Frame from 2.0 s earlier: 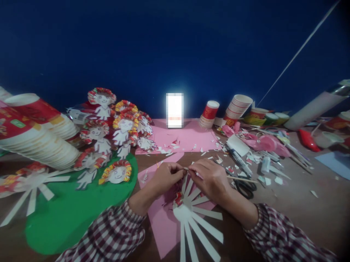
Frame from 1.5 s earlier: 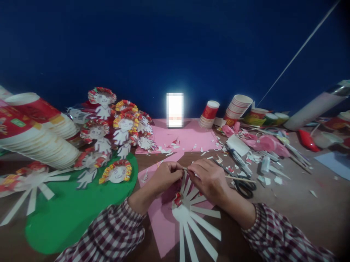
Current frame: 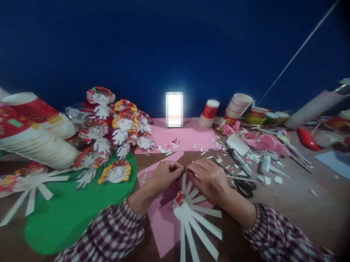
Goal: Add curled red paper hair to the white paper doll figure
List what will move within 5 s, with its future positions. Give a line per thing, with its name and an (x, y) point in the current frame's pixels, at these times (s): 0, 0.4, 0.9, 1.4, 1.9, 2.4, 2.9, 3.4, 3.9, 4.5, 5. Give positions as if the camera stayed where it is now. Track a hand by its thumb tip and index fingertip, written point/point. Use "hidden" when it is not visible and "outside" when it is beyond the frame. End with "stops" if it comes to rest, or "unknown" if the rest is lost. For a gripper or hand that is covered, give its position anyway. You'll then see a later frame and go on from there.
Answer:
paper cup cut into radiating strips with red curls: (186, 212) (186, 210) (185, 208) (186, 208) (186, 207) (186, 205) (186, 202) (186, 202) (185, 201) (185, 200) (186, 197)
left hand: (186, 169)/(185, 175) (186, 171)/(187, 171) (186, 172)/(187, 171) (185, 167)/(181, 179) (185, 169)/(186, 173) (186, 172)/(186, 167) (185, 176)/(189, 170) (186, 168)/(182, 179) (185, 169)/(186, 173) (188, 172)/(187, 165) (188, 173)/(189, 174)

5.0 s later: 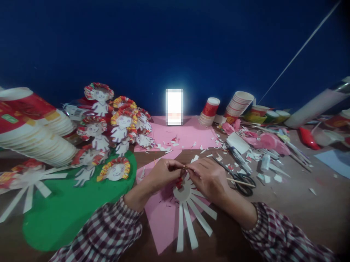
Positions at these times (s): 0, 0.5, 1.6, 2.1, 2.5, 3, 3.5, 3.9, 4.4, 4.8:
paper cup cut into radiating strips with red curls: (185, 195) (185, 196) (185, 192) (185, 191) (185, 191) (184, 189) (184, 187) stops
left hand: (187, 172)/(188, 172) (186, 166)/(182, 176) (187, 169)/(185, 163) (187, 166)/(184, 176) (186, 166)/(185, 173) (185, 168)/(185, 169) (186, 169)/(186, 167) (189, 170)/(188, 168) (186, 168)/(188, 164) (185, 164)/(186, 171)

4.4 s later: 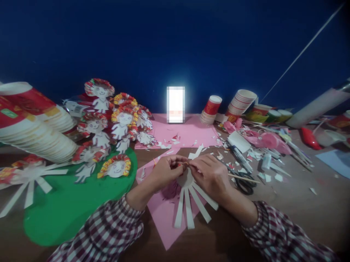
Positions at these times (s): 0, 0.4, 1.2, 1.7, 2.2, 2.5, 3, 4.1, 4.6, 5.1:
left hand: (187, 166)/(189, 162) (186, 162)/(187, 169) (186, 164)/(187, 172) (186, 166)/(188, 169) stops

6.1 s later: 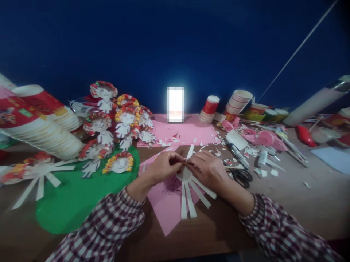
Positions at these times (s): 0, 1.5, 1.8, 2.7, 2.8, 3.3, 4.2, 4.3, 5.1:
thin wooden stick: (226, 167) (240, 173) (242, 175) (245, 177) (245, 178) (246, 180) (251, 181) stops
left hand: (182, 165)/(185, 162) (172, 149)/(169, 158) (171, 150)/(169, 158) (168, 153)/(166, 160) (168, 156)/(167, 163) (171, 172)/(173, 167) (171, 184)/(178, 173) (172, 184)/(178, 174) (173, 186)/(179, 181)
right hand: (188, 165)/(189, 165) (203, 152)/(204, 152) (205, 152)/(205, 151) (209, 156)/(207, 154) (209, 157)/(207, 154) (215, 162)/(210, 156) (217, 168)/(213, 163) stops

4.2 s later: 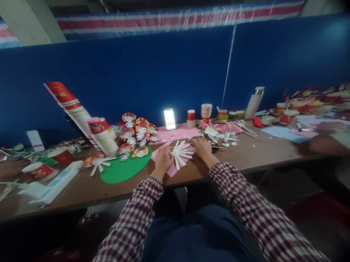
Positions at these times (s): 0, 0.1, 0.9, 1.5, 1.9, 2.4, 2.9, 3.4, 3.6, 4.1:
left hand: (170, 155)/(173, 148) (171, 155)/(174, 149) (172, 156)/(175, 154) (173, 156)/(175, 154) (174, 155)/(174, 155) (174, 157)/(176, 155) (175, 157)/(177, 155) (177, 157)/(178, 154) (176, 155)/(177, 151) (169, 150)/(171, 150)

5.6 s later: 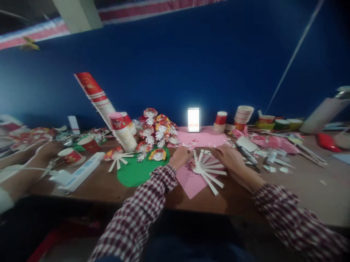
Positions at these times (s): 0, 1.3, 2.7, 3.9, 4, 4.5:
thin wooden stick: (246, 164) (234, 156) (229, 151) stops
left hand: (194, 152)/(190, 158) (198, 150)/(199, 154) (199, 151)/(200, 152) (201, 151)/(202, 153) stops
right hand: (216, 150)/(216, 152) (209, 149)/(205, 146) (207, 152)/(203, 149) stops

